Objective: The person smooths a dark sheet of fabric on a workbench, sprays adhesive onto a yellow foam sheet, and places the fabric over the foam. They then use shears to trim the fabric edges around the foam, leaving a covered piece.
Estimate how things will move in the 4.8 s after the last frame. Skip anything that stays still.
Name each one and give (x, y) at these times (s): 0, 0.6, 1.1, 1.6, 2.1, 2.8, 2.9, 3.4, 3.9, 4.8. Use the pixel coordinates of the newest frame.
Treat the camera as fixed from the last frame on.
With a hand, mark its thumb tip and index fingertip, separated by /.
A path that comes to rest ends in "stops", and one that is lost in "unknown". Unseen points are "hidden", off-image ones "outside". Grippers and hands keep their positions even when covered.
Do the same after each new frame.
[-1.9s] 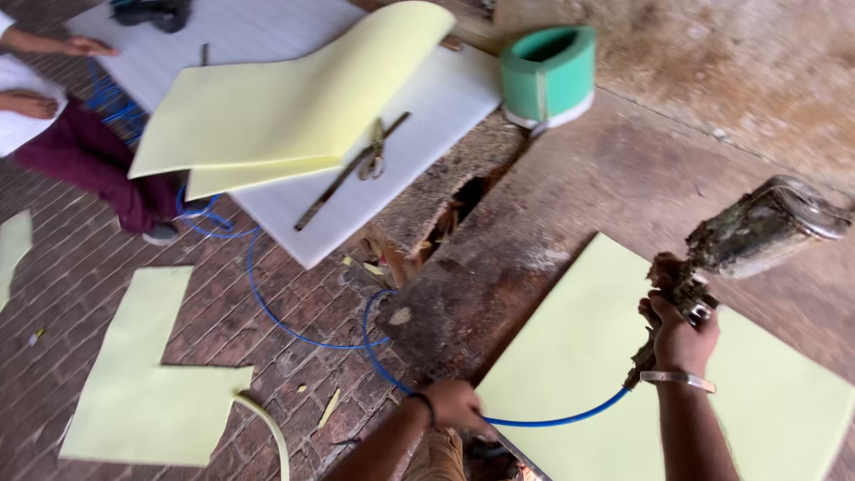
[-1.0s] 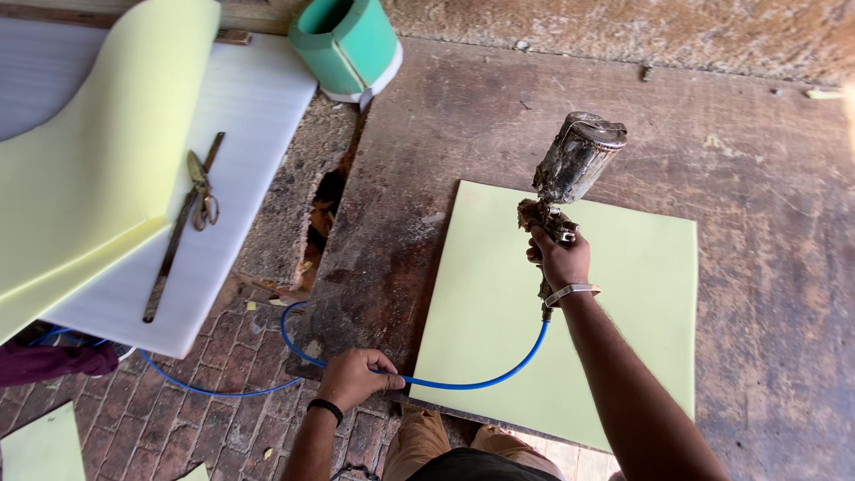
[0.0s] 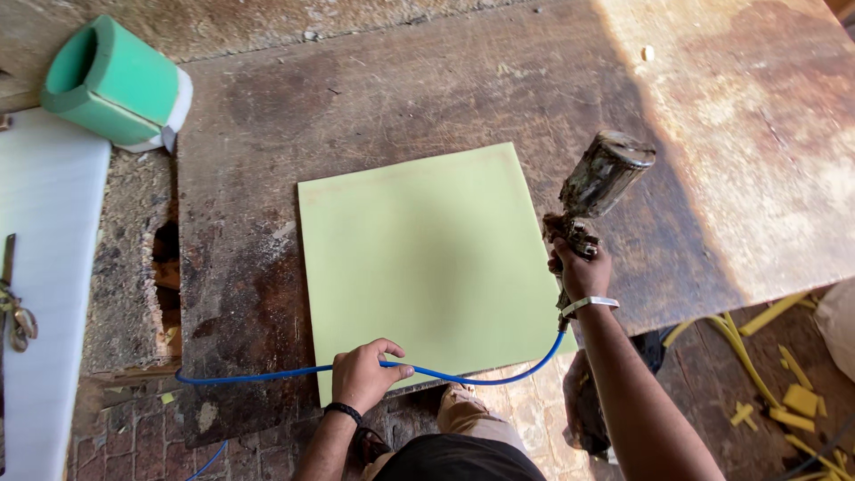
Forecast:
metal spray gun with cup: (584, 210) (499, 355) (324, 301) (397, 354) (499, 333) (555, 348) (563, 338) (547, 266) (431, 271) (121, 257)
blue air hose: (421, 370) (361, 469) outside outside (360, 470) (387, 462) (391, 461) (386, 430) (297, 436) (131, 466)
left hand: (414, 373)/(399, 359) (346, 465)/(343, 428) outside/(245, 477) outside/(305, 455) (350, 470)/(339, 441) (378, 458)/(365, 428) (381, 455)/(368, 425) (373, 431)/(358, 410) (280, 438)/(271, 409) (128, 410)/(137, 398)
right hand: (559, 240)/(559, 242) (495, 372)/(495, 372) (348, 315)/(354, 306) (417, 376)/(425, 361) (493, 352)/(503, 337) (536, 365)/(544, 365) (541, 354)/(548, 351) (528, 291)/(532, 287) (431, 300)/(440, 290) (158, 294)/(191, 267)

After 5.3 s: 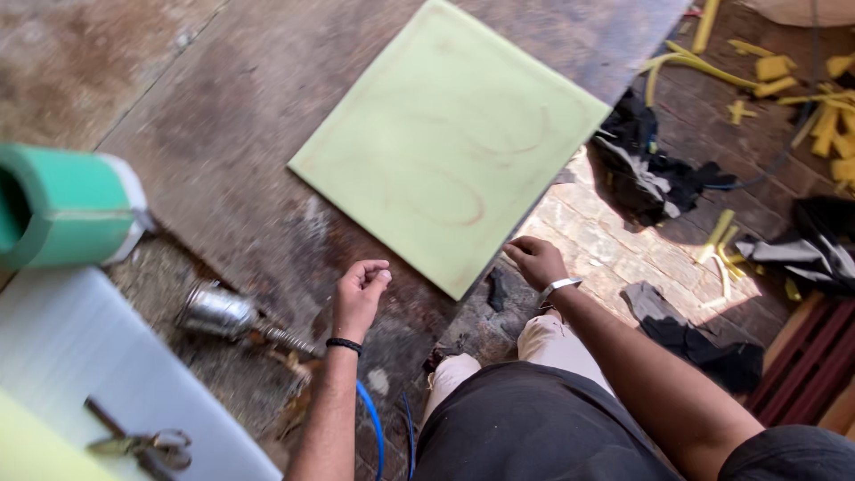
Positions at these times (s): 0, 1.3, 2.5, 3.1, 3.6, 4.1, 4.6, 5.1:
dark fabric sheet: (644, 167) (644, 167) (614, 151) (756, 133) (693, 153) (605, 294) (673, 229) (710, 132)
left hand: (386, 274)/(387, 267) (741, 125)/(734, 128) (611, 148)/(604, 131) (749, 128)/(733, 128) (805, 138)/(770, 127) (711, 474)/(655, 450) (641, 343)/(583, 345) (756, 152)/(735, 154)
right hand: (505, 246)/(507, 245) (748, 221)/(739, 227) (641, 167)/(636, 162) outside (787, 181)/(773, 172) (743, 163)/(731, 153) (840, 151)/(795, 159) outside/(830, 115)

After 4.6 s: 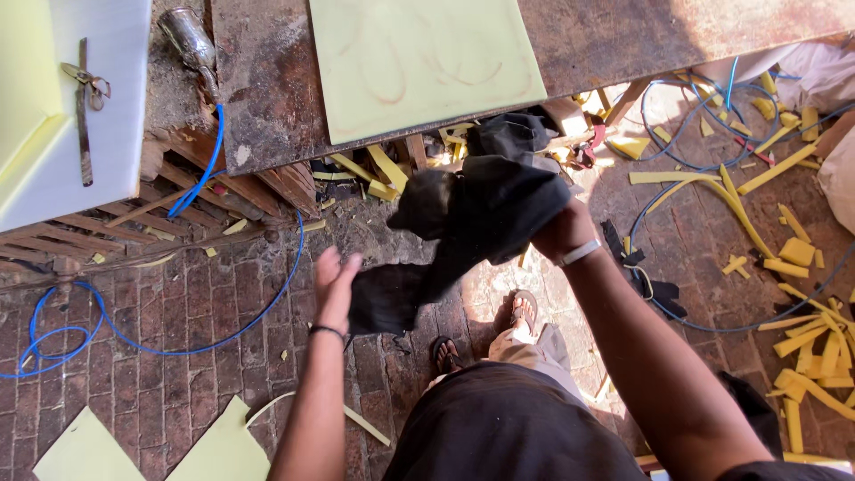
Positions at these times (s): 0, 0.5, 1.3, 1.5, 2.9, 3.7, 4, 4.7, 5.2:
dark fabric sheet: (468, 227) (600, 194) (506, 201) (446, 250) (357, 308) (453, 223) (460, 215) (437, 241) (522, 154)
left hand: (356, 260)/(332, 248) (545, 192)/(541, 193) (449, 247)/(449, 235) (333, 329)/(323, 307) (221, 359)/(138, 374) (379, 195)/(357, 196) (362, 173)/(345, 178) (442, 203)/(402, 158) (357, 238)/(352, 232)
right hand: (552, 190)/(521, 180) (694, 235)/(664, 225) (485, 214)/(460, 195) (460, 251)/(445, 242) (409, 253)/(385, 244) (534, 186)/(528, 180) (567, 168)/(566, 160) (523, 105)/(513, 101) outside

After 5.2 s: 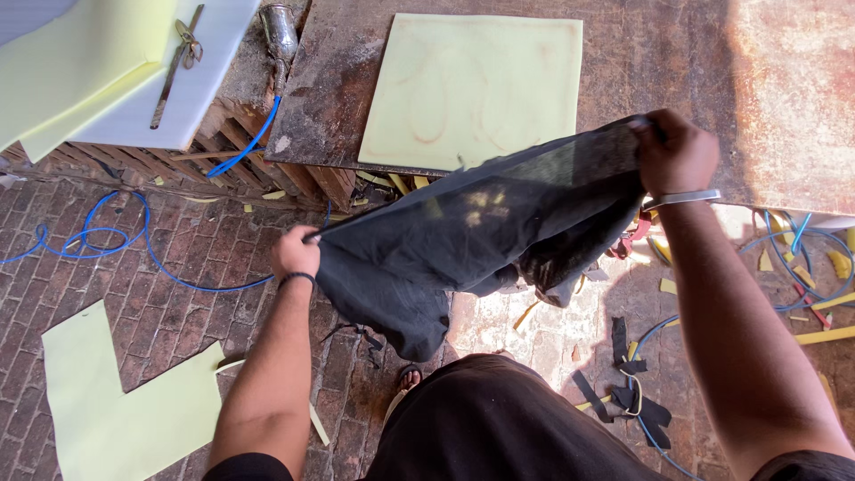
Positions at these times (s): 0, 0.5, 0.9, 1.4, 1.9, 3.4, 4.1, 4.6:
dark fabric sheet: (468, 227) (463, 206) (413, 166) (448, 67) (455, 91) (490, 64) (491, 77) (492, 81)
left hand: (314, 238)/(314, 231) (260, 166)/(262, 158) (199, 98)/(202, 87) outside (323, 6)/(326, 5) (415, 56)/(415, 61) (423, 52)/(426, 59) (410, 54)/(408, 57)
right hand: (635, 118)/(645, 118) (668, 135)/(677, 153) (647, 129)/(656, 142) outside (579, 35)/(602, 42) (445, 82)/(445, 86) (458, 93)/(462, 101) (456, 99)/(461, 102)

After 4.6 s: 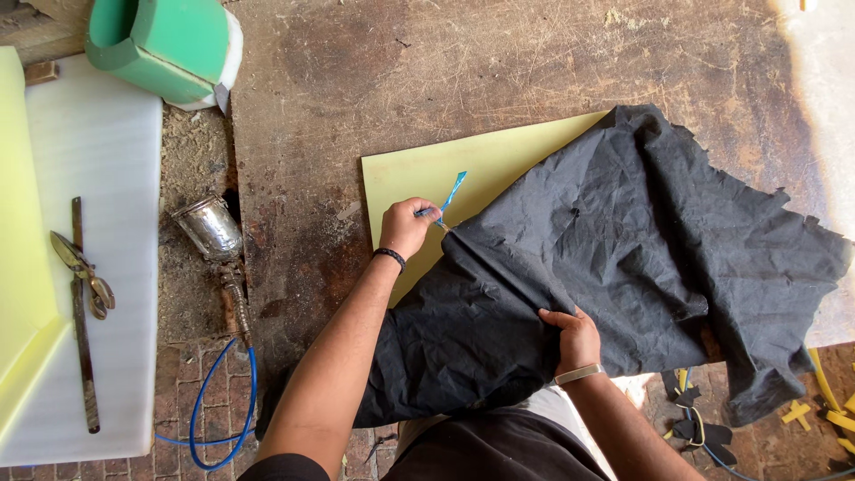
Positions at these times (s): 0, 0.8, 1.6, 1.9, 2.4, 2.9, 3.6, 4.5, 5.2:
dark fabric sheet: (588, 274) (569, 289) (598, 396) (649, 457) outside outside outside outside outside
small blue plastic strip: (445, 204) (363, 213) (497, 330) (523, 371) (637, 436) (674, 459) hidden outside outside
left hand: (440, 212)/(435, 211) (356, 224)/(357, 225) (503, 390)/(503, 382) (551, 459)/(548, 440) outside outside outside outside outside
right hand: (546, 310)/(547, 300) (534, 336)/(536, 322) (580, 448)/(570, 430) outside outside outside outside outside outside

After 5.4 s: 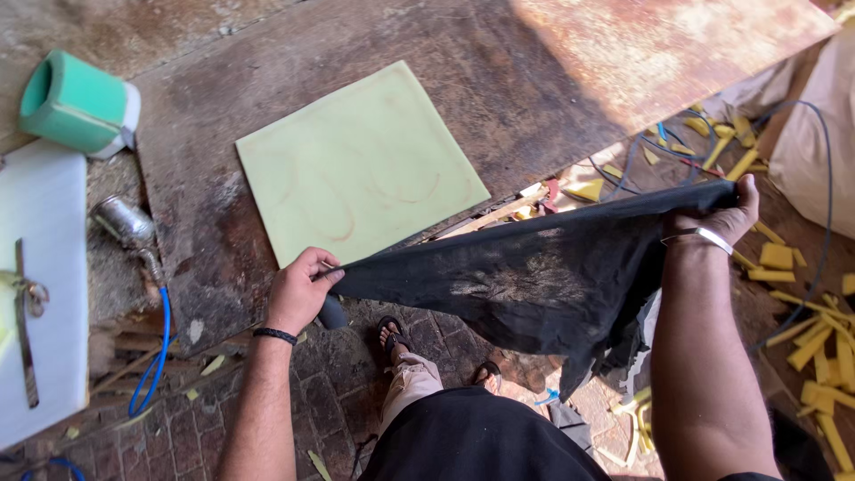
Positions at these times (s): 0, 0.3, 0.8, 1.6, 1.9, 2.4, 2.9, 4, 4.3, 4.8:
dark fabric sheet: (548, 274) (486, 243) (368, 156) (351, 127) (346, 105) (350, 109) (347, 110) (316, 122) (290, 116) (290, 139)
left hand: (337, 274)/(333, 266) (256, 294)/(248, 283) (160, 203)/(159, 214) (203, 135)/(198, 143) (207, 134)/(200, 142) (204, 134)/(197, 143) (214, 162)/(209, 172) (202, 156)/(197, 164) (215, 181)/(203, 190) (211, 253)/(199, 258)
right hand: (753, 179)/(732, 171) (684, 70)/(674, 85) outside (433, 4)/(441, 12) (295, 117)/(292, 101) (347, 59)/(354, 40) (347, 67)/(350, 53) (236, 130)/(239, 113) (213, 147)/(210, 131) (246, 168)/(248, 154)

